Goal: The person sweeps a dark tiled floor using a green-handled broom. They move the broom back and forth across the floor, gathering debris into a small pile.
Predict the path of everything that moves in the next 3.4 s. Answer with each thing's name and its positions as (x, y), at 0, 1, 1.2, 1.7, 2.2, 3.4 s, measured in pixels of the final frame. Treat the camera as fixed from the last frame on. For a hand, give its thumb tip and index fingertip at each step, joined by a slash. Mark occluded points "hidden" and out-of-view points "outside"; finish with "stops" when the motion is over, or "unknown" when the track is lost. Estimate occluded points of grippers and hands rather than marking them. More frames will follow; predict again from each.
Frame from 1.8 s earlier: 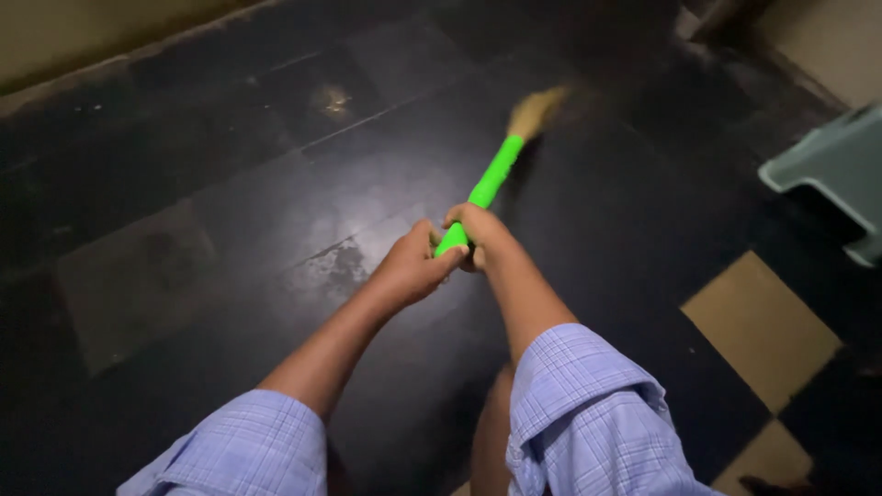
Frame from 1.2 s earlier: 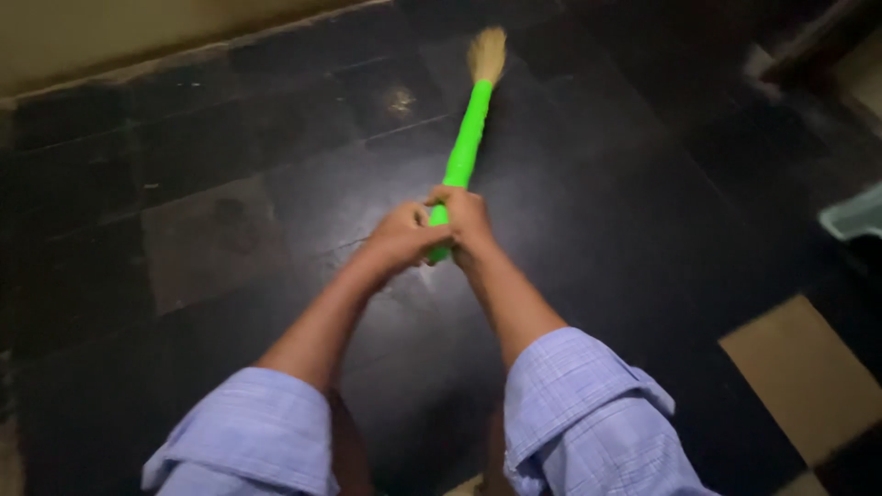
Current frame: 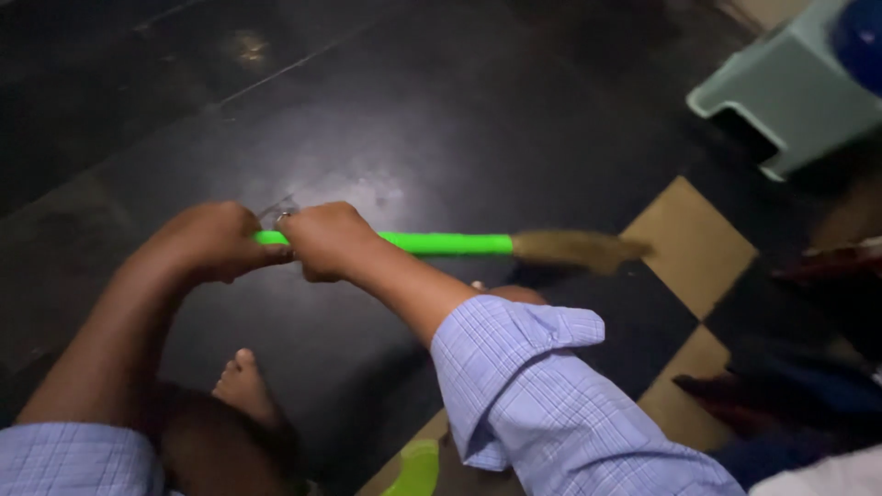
green-handled straw broom: (448, 244) (411, 110) (488, 210) (474, 291) (429, 187) (497, 228)
left hand: (293, 256)/(250, 265) (296, 261)/(303, 256) (297, 277)/(306, 267) (312, 269)/(310, 263) (282, 266)/(273, 252) (314, 288)/(308, 273)
right hand: (317, 257)/(299, 240) (295, 224)/(299, 225) (326, 252)/(329, 249) (351, 272)/(346, 253) (315, 240)/(288, 229) (363, 265)/(350, 253)

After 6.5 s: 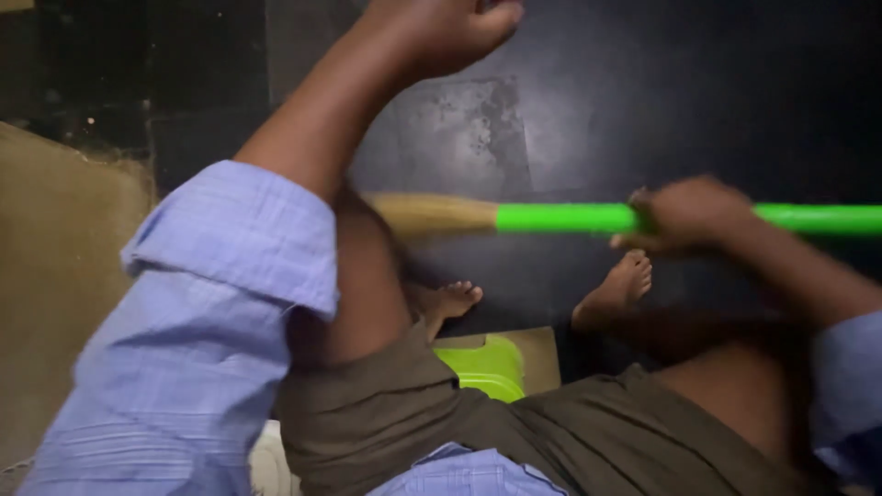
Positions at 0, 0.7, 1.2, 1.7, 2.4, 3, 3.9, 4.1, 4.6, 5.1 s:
green-handled straw broom: (613, 218) (682, 157) (633, 244) (691, 183) (638, 202) (697, 123) (676, 169) (710, 141) (682, 204) (735, 142)
left hand: (492, 35)/(470, 45) (463, 114)/(441, 107) (446, 109)/(434, 113) (448, 119)/(436, 126) (452, 124)/(438, 133) (454, 121)/(443, 130) (461, 109)/(448, 115) (466, 118)/(450, 120) (474, 113)/(458, 116) (472, 117)/(461, 120)
right hand: (621, 251)/(645, 220) (678, 187)/(725, 175) (586, 266)/(609, 235) (641, 196)/(676, 184) (580, 215)/(612, 198) (663, 147)/(701, 137) (640, 194)/(669, 177) (675, 159)/(718, 152) (651, 218)/(681, 198) (698, 164)/(747, 163)

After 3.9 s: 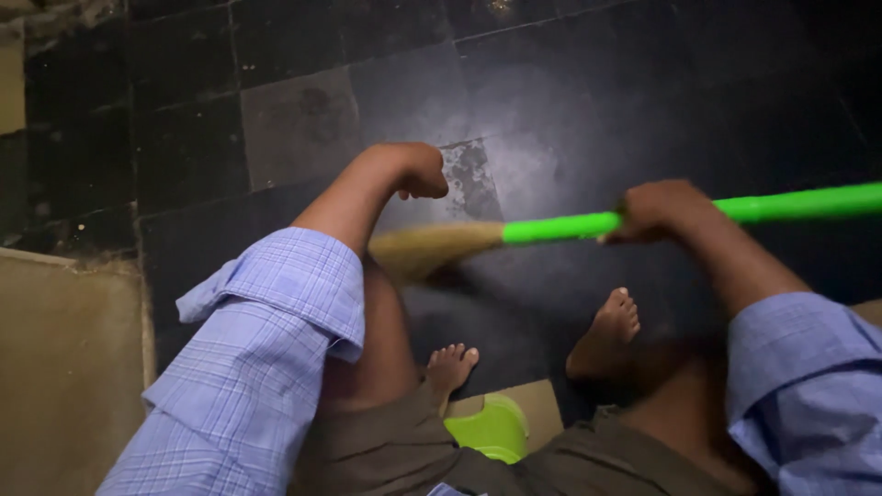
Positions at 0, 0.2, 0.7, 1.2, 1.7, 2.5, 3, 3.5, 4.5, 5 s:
green-handled straw broom: (627, 220) (651, 192) (638, 250) (673, 192) (618, 247) (645, 60) (818, 67) (644, 255) (590, 103) (721, 154)
left hand: (429, 189)/(418, 195) (434, 196)/(421, 199) (440, 192)/(427, 195) (440, 195)/(430, 198) (442, 199)/(426, 202) (466, 187)/(455, 182) (520, 134)/(513, 101) (530, 169)/(531, 161) (507, 126)/(499, 115) (540, 143)/(536, 133)
right hand: (599, 246)/(623, 226) (624, 211)/(661, 200) (613, 267)/(638, 244) (645, 214)/(688, 208) (608, 270)/(599, 248) (636, 110)/(672, 82) (709, 49)/(682, 63) (540, 161)/(552, 155) (594, 137)/(610, 122) (600, 167)/(599, 123)

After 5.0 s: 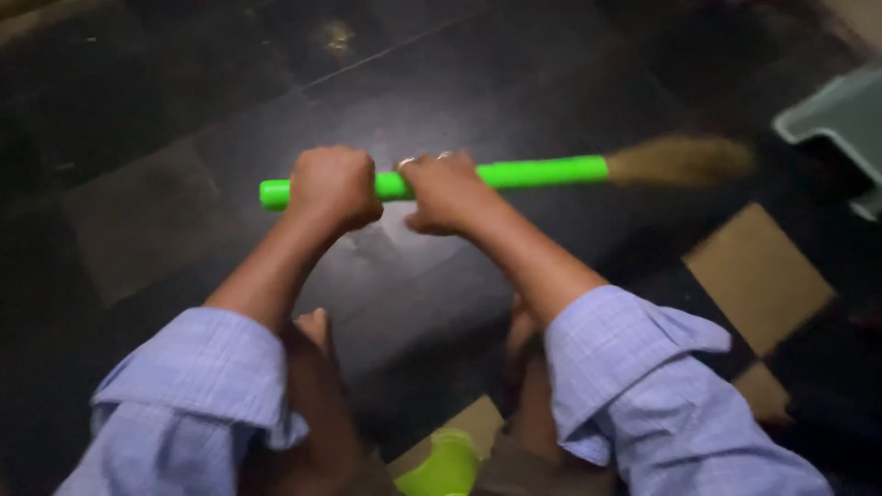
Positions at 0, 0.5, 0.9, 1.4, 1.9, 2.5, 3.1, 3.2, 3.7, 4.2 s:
green-handled straw broom: (517, 174) (417, 260) (455, 173) (421, 137) (535, 151) (480, 297) (434, 140) (420, 139) (492, 189) (435, 269)
left hand: (349, 201)/(343, 190) (342, 247)/(339, 231) (340, 268)/(334, 258) (378, 259)/(365, 258) (346, 286)/(371, 246) (344, 244)/(347, 231) (370, 252)/(354, 260) (367, 249)/(351, 260) (336, 255)/(331, 235) (372, 256)/(347, 222)
right hand: (412, 213)/(397, 169) (377, 269)/(372, 247) (401, 239)/(388, 221) (394, 193)/(377, 181) (423, 223)/(408, 210) (420, 276)/(412, 262) (403, 204)/(388, 199) (394, 201)/(379, 196) (390, 229)/(386, 222) (403, 274)/(398, 254)

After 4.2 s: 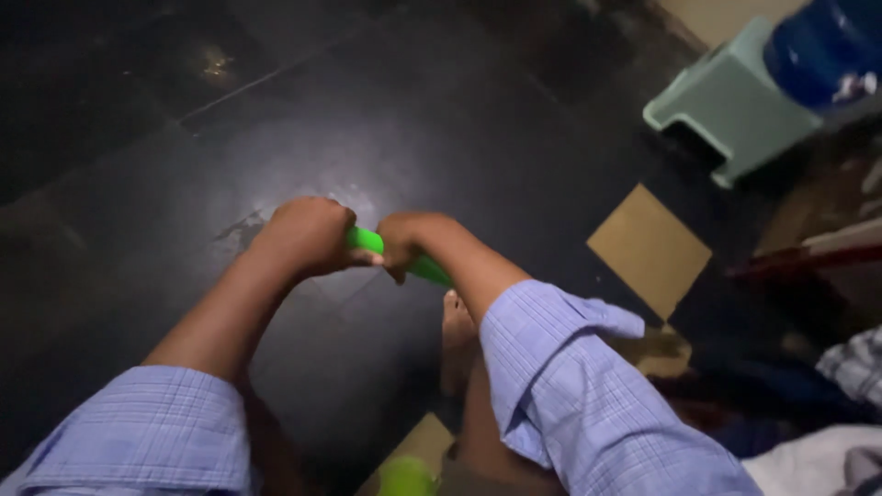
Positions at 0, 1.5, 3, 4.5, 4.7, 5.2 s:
green-handled straw broom: (434, 271) (456, 114) (490, 210) (347, 111) (435, 117) (432, 307)
left hand: (374, 267)/(343, 238) (353, 248)/(340, 253) (374, 266)/(349, 259) (351, 260)/(341, 266) (345, 281)/(334, 279) (340, 288)/(350, 280)
right hand: (404, 281)/(393, 262) (379, 210)/(356, 198) (391, 259)/(379, 253) (342, 213)/(314, 209) (359, 241)/(334, 226) (382, 307)/(382, 285)

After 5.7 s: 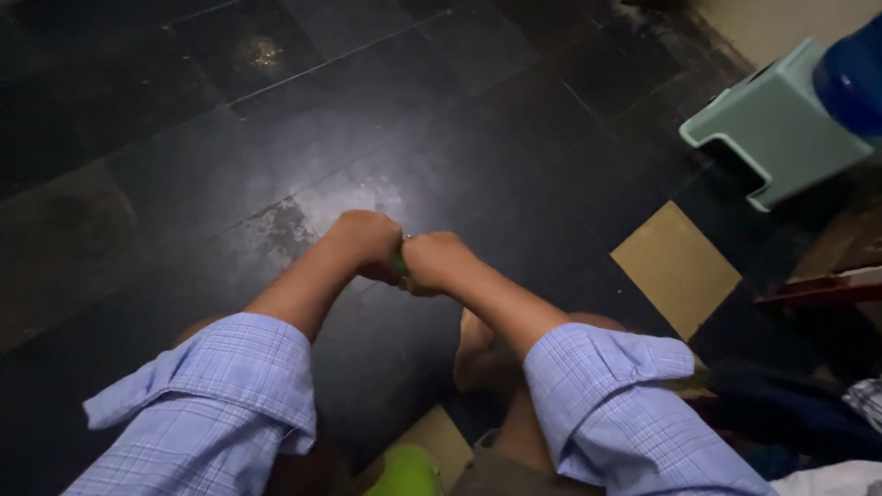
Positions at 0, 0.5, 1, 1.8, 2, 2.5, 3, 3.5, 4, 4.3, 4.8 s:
green-handled straw broom: (401, 265) (489, 207) (420, 144) (404, 147) stops
left hand: (393, 281)/(378, 261) (362, 241)/(348, 230) (342, 224)/(322, 223) (345, 178)/(340, 229) (344, 176)/(340, 231) (358, 180)/(342, 241) (360, 192)/(338, 233) (371, 195)/(343, 233) (370, 189)/(344, 232) (369, 184)/(349, 231) (359, 186)/(338, 236)
right hand: (406, 281)/(415, 269) (384, 236)/(374, 223) (356, 203)/(341, 184) (371, 256)/(375, 246) (365, 249)/(367, 237) (368, 262)/(379, 256) (367, 257)/(382, 253) (367, 264)/(382, 261) (364, 263)/(374, 259) (366, 259)/(382, 256) (382, 237)/(396, 236)

